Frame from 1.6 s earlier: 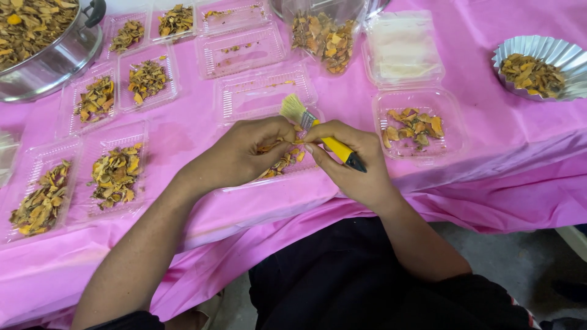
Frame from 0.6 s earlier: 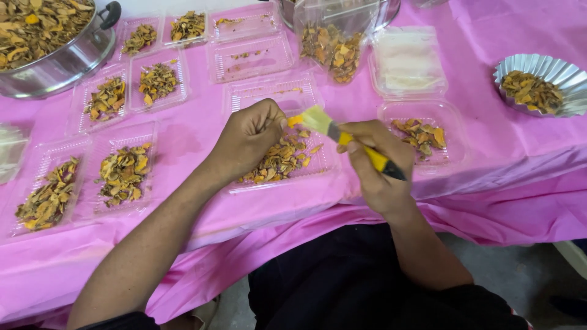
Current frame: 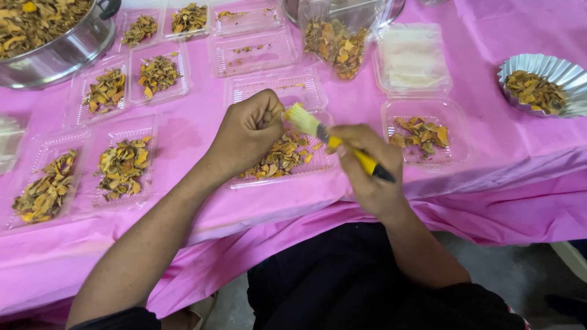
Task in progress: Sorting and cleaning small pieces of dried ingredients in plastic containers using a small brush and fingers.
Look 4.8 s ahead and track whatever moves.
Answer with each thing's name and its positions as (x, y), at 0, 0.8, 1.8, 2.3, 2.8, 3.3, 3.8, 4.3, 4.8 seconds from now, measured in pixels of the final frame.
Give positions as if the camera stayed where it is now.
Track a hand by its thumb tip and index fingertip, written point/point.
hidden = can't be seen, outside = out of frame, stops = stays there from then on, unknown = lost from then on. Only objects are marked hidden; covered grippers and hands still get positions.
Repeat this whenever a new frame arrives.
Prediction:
yellow-handled brush: (338, 142) (365, 141) (405, 128) (446, 108) (403, 124) (366, 136) (332, 137) (369, 137) (343, 178)
orange dried root slice: (287, 116) (301, 125) (373, 118) hidden hidden hidden hidden hidden hidden
yellow dried root chip: hidden hidden hidden hidden hidden hidden (308, 139) (296, 121) (294, 119)
left hand: (283, 120)/(278, 129) (291, 124)/(285, 142) (299, 142)/(300, 141) (265, 146)/(259, 157) (248, 151)/(261, 157) (256, 150)/(269, 151) (304, 143)/(311, 145) (288, 132)/(288, 134) (288, 127)/(290, 130)
right hand: (341, 147)/(329, 133) (371, 143)/(357, 130) (372, 123)/(376, 120) (440, 110)/(425, 101) (397, 127)/(382, 124) (357, 140)/(343, 138) (312, 143)/(306, 142) (372, 143)/(359, 127) (340, 165)/(325, 165)

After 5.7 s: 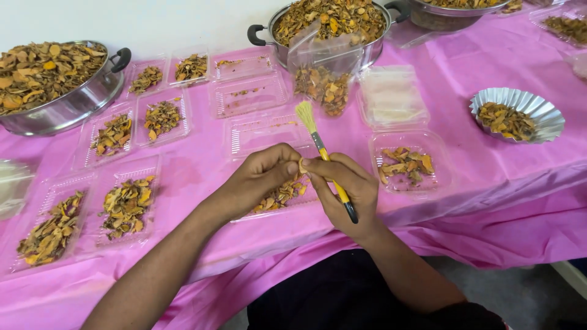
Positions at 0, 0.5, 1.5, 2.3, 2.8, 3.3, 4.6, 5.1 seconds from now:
yellow-handled brush: (327, 160) (333, 176) (413, 128) (356, 164) (339, 198) (341, 182) (317, 149) (338, 174)
yellow dried root chip: (302, 166) (289, 136) hidden hidden hidden hidden hidden hidden
thin dried root sliver: hidden hidden hidden (290, 148) (286, 169) hidden hidden hidden
small dried root piece: hidden hidden hidden hidden hidden hidden (296, 141) (288, 131)
left hand: (297, 167)/(301, 172) (288, 148)/(284, 153) (256, 186)/(256, 187) (283, 160)/(280, 165) (288, 163)/(282, 170) (253, 178)/(251, 185) (296, 146)/(299, 146) (282, 136)/(295, 135)
right hand: (306, 169)/(301, 166) (333, 172)/(322, 162) (396, 130)/(396, 130) (368, 163)/(348, 153) (343, 187)/(330, 185) (340, 177)/(330, 170) (297, 148)/(299, 150) (339, 170)/(332, 158)

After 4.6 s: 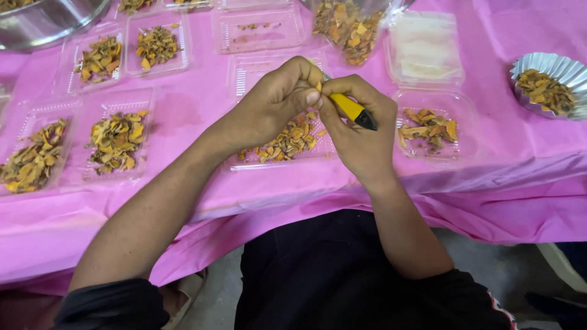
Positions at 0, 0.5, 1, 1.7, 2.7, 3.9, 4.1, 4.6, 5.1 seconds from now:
yellow-handled brush: (341, 100) (365, 130) (372, 120) (364, 123) (353, 99) (342, 137) (365, 129) (342, 116) (344, 111)
small dried root piece: (318, 87) (310, 74) (312, 74) (309, 76) (327, 105) (288, 91) (299, 88) (318, 118) (320, 114)
left hand: (319, 92)/(320, 94) (302, 80)/(317, 81) (310, 87)/(306, 91) (305, 79)/(308, 90) (328, 105)/(333, 112) (291, 93)/(293, 108) (295, 96)/(292, 112) (310, 125)/(305, 132) (317, 111)/(320, 124)
right hand: (318, 95)/(320, 98) (368, 125)/(360, 111) (375, 120)/(370, 107) (368, 125)/(359, 111) (327, 106)/(331, 95) (356, 138)/(342, 121) (369, 139)/(353, 119) (321, 121)/(323, 105) (321, 120)/(323, 111)

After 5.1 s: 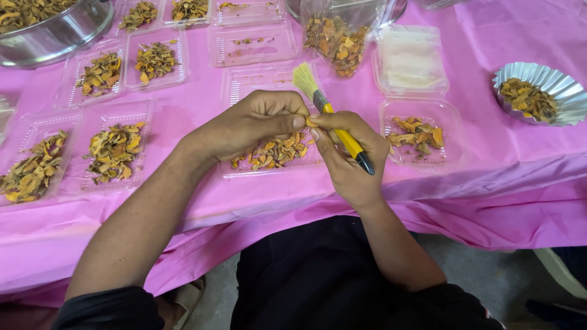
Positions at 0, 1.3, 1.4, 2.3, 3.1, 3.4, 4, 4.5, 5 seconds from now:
yellow-handled brush: (333, 118) (416, 107) (433, 102) (351, 149) (350, 113) (333, 119) (341, 159) (336, 153) (349, 122)
tan dried root chip: hidden hidden hidden hidden (300, 115) (307, 125) (292, 109) (289, 106) (318, 127)
left hand: (307, 119)/(311, 131) (278, 127)/(284, 128) (276, 135)/(274, 144) (291, 113)/(282, 127) (291, 112)/(288, 129) (301, 120)/(294, 133) (293, 118)/(279, 123) (290, 110)/(279, 118) (307, 131)/(298, 137)
right hand: (311, 127)/(312, 119) (386, 111)/(387, 112) (410, 104)/(408, 105) (365, 156)/(352, 138) (337, 129)/(327, 111) (310, 126)/(308, 121) (339, 153)/(326, 146) (343, 152)/(330, 142) (326, 132)/(329, 125)

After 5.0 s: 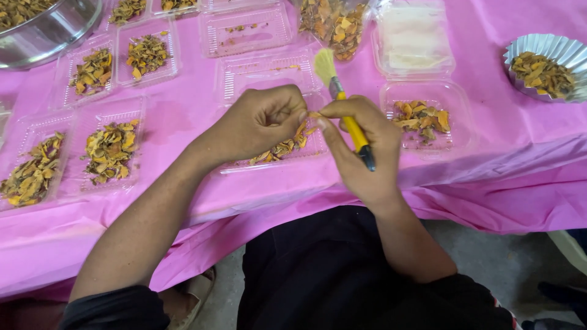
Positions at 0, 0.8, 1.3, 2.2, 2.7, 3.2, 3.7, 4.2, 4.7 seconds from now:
yellow-handled brush: (345, 107) (404, 94) (388, 101) (358, 113) (353, 117) (337, 108) (327, 107) (328, 104) (374, 98)
long orange dried root slice: hidden hidden hidden hidden hidden (293, 118) (301, 117) (301, 110) (294, 86)
left hand: (303, 119)/(293, 126) (290, 125)/(287, 135) (251, 128)/(258, 139) (246, 117)/(253, 128) (228, 129)/(257, 129) (279, 129)/(273, 130) (292, 125)/(293, 130) (294, 119)/(294, 122) (276, 112)/(271, 108)
right hand: (322, 119)/(324, 112) (400, 100)/(378, 95) (383, 109)/(365, 106) (354, 121)/(337, 121) (347, 126)/(331, 125) (313, 124)/(314, 114) (310, 110)/(307, 109) (311, 101)/(310, 105) (371, 103)/(359, 102)

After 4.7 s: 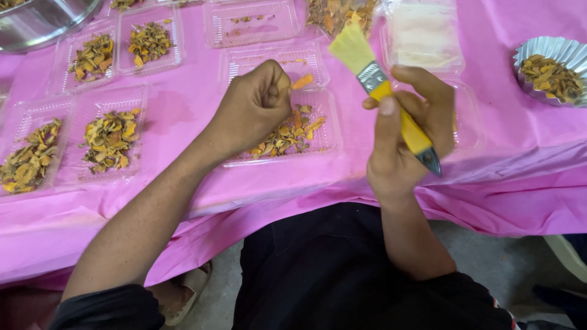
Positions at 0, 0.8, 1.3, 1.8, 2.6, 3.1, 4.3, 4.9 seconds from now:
yellow-handled brush: (385, 96) (351, 94) (370, 108) (368, 108) (475, 77) (432, 92) (355, 127) (357, 141)
long orange dried root slice: (302, 82) (310, 104) (311, 100) (305, 92) hidden hidden hidden hidden
small dried root flake: hidden hidden hidden hidden hidden hidden (302, 102) (302, 89)
left hand: (282, 108)/(278, 104) (292, 118)/(282, 115) (294, 112)/(290, 118) (286, 107)/(278, 109) (251, 128)/(255, 137) (267, 122)/(255, 130) (303, 101)/(278, 112) (296, 94)/(277, 103)
right hand: (382, 101)/(370, 100) (334, 110)/(333, 92) (368, 111)/(358, 99) (367, 109)/(360, 96) (467, 72)/(445, 67) (421, 96)/(401, 91) (356, 128)/(341, 130) (354, 145)/(348, 131)

